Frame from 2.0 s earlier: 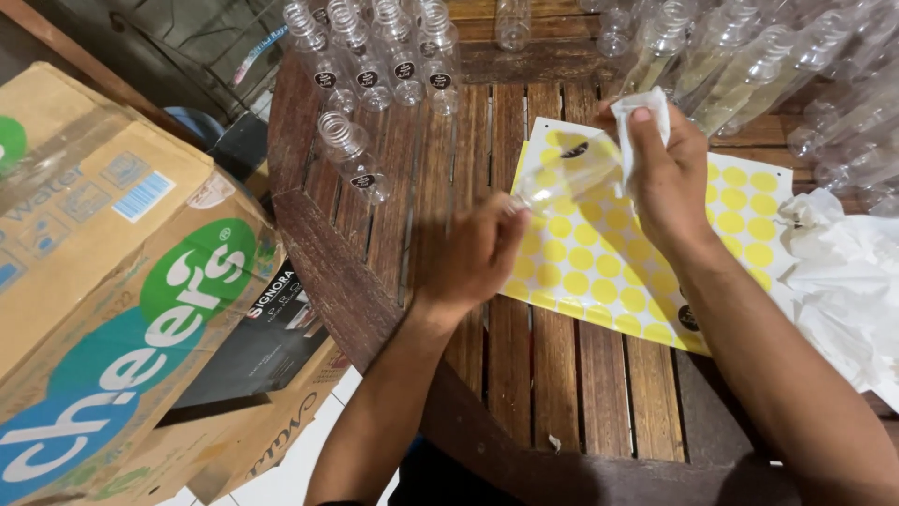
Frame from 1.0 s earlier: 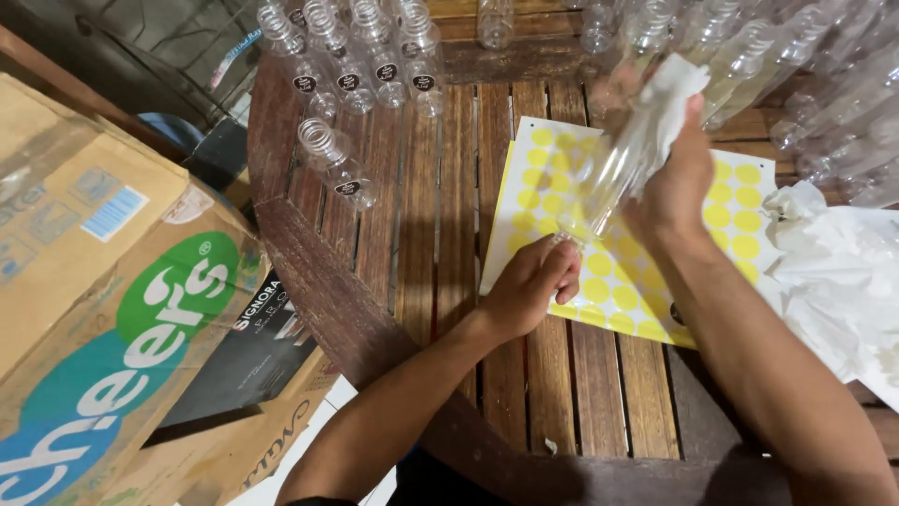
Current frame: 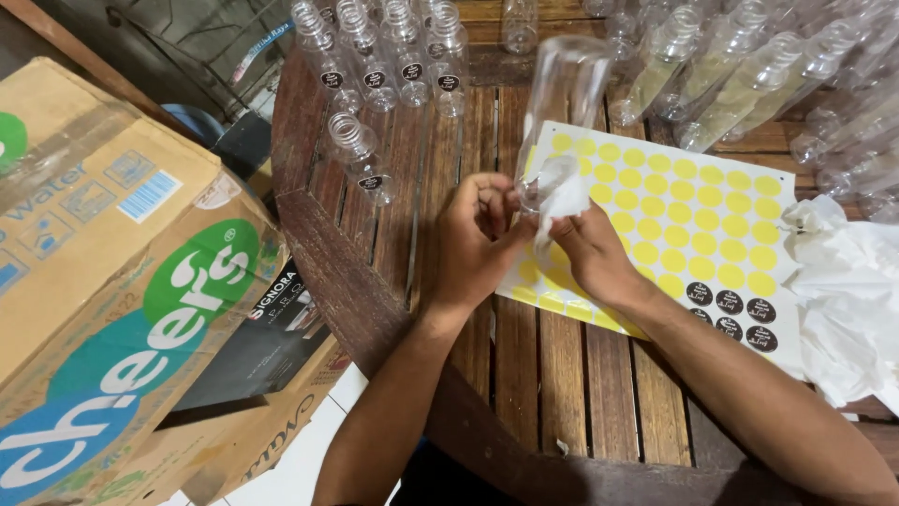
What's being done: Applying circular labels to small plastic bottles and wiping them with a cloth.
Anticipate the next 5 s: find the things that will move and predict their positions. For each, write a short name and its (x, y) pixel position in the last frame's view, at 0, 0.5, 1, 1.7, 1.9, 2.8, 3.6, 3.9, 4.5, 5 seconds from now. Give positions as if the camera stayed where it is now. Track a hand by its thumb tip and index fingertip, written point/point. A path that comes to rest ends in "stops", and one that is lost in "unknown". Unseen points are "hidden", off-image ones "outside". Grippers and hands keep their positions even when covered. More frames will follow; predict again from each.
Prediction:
clear plastic bottle with black round label: (562, 112) (462, 176) (461, 181) (470, 186) (470, 184) (467, 182) (478, 192) (469, 181) stops
white wiping tissue: (560, 190) (535, 208) (537, 195) (552, 188) (538, 205) (556, 192) (559, 182) (533, 207) (544, 206) (547, 188)
left hand: (543, 214)/(512, 191) (520, 204)/(526, 181) (509, 195)/(513, 170) (524, 200)/(528, 177) (515, 200)/(528, 193) (502, 195)/(509, 183) (536, 203)/(522, 178) (513, 202)/(519, 186) (528, 206)/(525, 189) (532, 205)/(521, 192)
right hand: (549, 216)/(524, 198) (528, 230)/(544, 183) (548, 210)/(541, 164) (555, 201)/(547, 203) (527, 227)/(539, 201) (573, 182)/(546, 198) (572, 185)/(551, 201) (537, 232)/(547, 199) (547, 203)/(545, 200) (554, 191)/(544, 208)

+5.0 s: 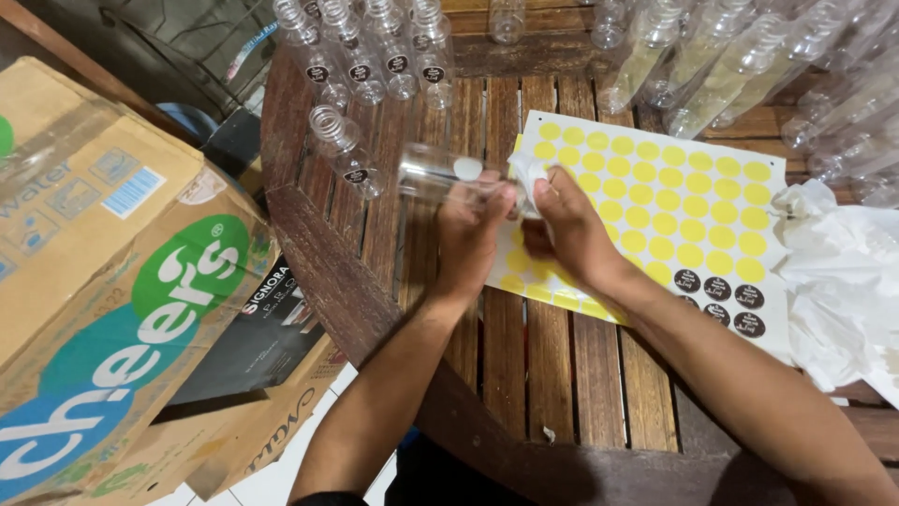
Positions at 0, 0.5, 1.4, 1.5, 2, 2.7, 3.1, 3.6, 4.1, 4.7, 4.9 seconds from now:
clear plastic bottle with black round label: (454, 177) (444, 175) (498, 159) (517, 180) (545, 217) (547, 212) (540, 216) (546, 218) (559, 227) (563, 205) (559, 183)
white wiping tissue: (528, 176) (520, 187) (479, 205) (496, 191) (554, 156) (570, 146) (558, 155) (544, 160) (557, 165) (613, 138) (620, 124)
left hand: (515, 193)/(505, 180) (496, 187)/(502, 179) (485, 184)/(516, 186) (493, 186)/(522, 192) (518, 202)/(571, 204) (518, 207)/(559, 216) (511, 204)/(549, 213) (519, 216)/(544, 208) (523, 209)/(563, 220) (494, 194)/(520, 192) (467, 190)/(481, 175)
right hand: (535, 178)/(526, 196) (531, 196)/(520, 201) (504, 244)/(478, 199) (526, 216)/(503, 170) (594, 154)/(558, 128) (605, 162)/(580, 167) (593, 161)/(560, 140) (574, 162)/(546, 148) (596, 147)/(567, 192) (627, 156)/(599, 159) (642, 141)/(606, 129)

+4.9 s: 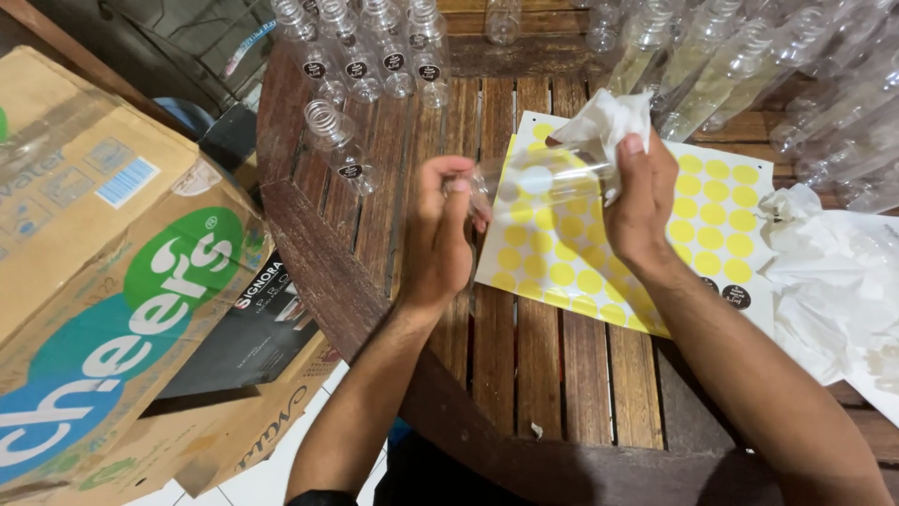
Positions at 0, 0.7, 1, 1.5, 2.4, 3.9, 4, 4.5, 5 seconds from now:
clear plastic bottle with black round label: (548, 180) (530, 205) (506, 199) (494, 204) (493, 221) (566, 137) (563, 150) (492, 163) (491, 174)
white wiping tissue: (608, 124) (594, 170) (536, 195) (502, 201) (495, 215) (545, 184) (572, 162) (630, 111) (554, 156)
left hand: (456, 185)/(472, 171) (443, 182)/(464, 192) (455, 165)/(459, 168) (456, 164)/(471, 183) (463, 175)/(474, 188) (521, 211)/(489, 195) (515, 221)/(489, 202) (444, 173)/(445, 130) (438, 155)/(453, 131)
right hand: (629, 140)/(595, 129) (615, 185)/(593, 201) (554, 181)/(547, 191) (516, 219)/(496, 184) (507, 228)/(491, 232) (563, 177)/(519, 173) (601, 154)/(549, 136) (670, 113)/(622, 84) (578, 148)/(566, 196)

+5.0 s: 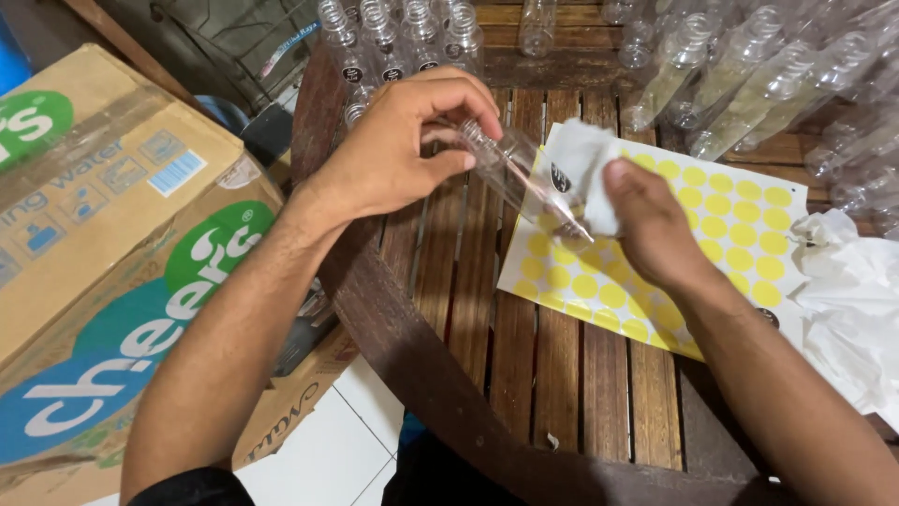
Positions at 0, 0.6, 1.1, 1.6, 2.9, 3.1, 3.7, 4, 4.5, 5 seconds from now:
clear plastic bottle with black round label: (527, 183) (500, 160) (462, 121) (410, 84) (403, 78) stops
white wiping tissue: (587, 169) (571, 192) (591, 177) (591, 176) (582, 182) (577, 187) (574, 186) (575, 188) (575, 186) (687, 188)
left hand: (477, 161)/(494, 139) (473, 126)/(505, 97) (442, 92)/(473, 67) (374, 57)/(420, 45) (314, 32)/(313, 16) unknown
right hand: (612, 163)/(596, 209) (570, 195)/(559, 182) (588, 180)/(578, 166) (587, 176)/(577, 177) (580, 186)/(576, 176) (574, 188)/(571, 178) (571, 189)/(570, 187) (570, 190)/(569, 185) (572, 187)/(567, 190) (684, 191)/(673, 176)

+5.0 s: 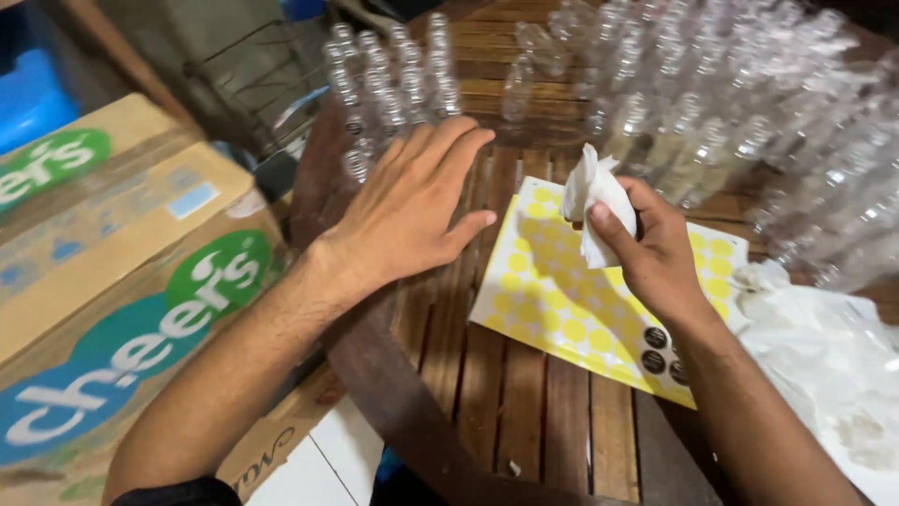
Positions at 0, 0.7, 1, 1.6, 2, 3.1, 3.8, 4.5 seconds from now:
white wiping tissue: (598, 204) (583, 212) (575, 233) (567, 241) (559, 245) (527, 222) (492, 194) (470, 207)
clear unlabeled plastic bottle: (728, 162) (728, 162) (728, 162) (728, 162) (728, 162) (728, 162) (677, 133) (629, 142)
left hand: (492, 219)/(487, 131) (586, 215)/(570, 216) (565, 220)/(554, 222) (549, 235)/(531, 244) (542, 224)/(533, 225) (525, 218)/(522, 216) (487, 195)/(493, 190) (461, 201)/(456, 188)
right hand: (594, 206)/(588, 196) (602, 224)/(595, 191) (590, 235)/(588, 207) (568, 244)/(567, 250) (564, 256)/(562, 258) (645, 182)/(650, 150) (649, 102)/(672, 91) (636, 121)/(653, 101)

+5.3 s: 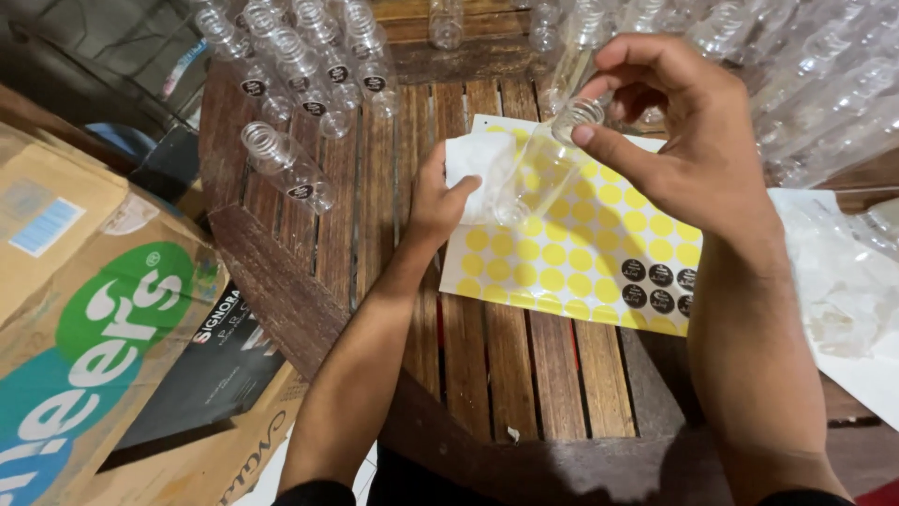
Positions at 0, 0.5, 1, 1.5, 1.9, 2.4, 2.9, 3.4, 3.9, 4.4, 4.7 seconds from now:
clear unlabeled plastic bottle: (542, 166) (531, 178) (537, 183) (555, 187) (583, 208) (610, 268) (468, 188) (421, 222) (427, 215) stops
left hand: (477, 177)/(470, 150) (466, 174)/(459, 136) (481, 174)/(475, 138) (564, 230)/(554, 185) (581, 248)/(584, 222) (617, 280)/(617, 278) (494, 231)/(473, 194) (448, 251)/(425, 207) (437, 294)/(422, 264) (594, 353)/(591, 315) (611, 348)/(608, 322)
right hand: (573, 128)/(598, 66) (551, 124)/(551, 119) (546, 130)/(566, 124) (542, 128)/(582, 135) (630, 143)/(636, 135) (648, 303)/(655, 290) (615, 323)/(647, 313) (602, 331)/(627, 318) (612, 328)/(622, 316) (597, 306)/(617, 305) (600, 306)/(620, 315)

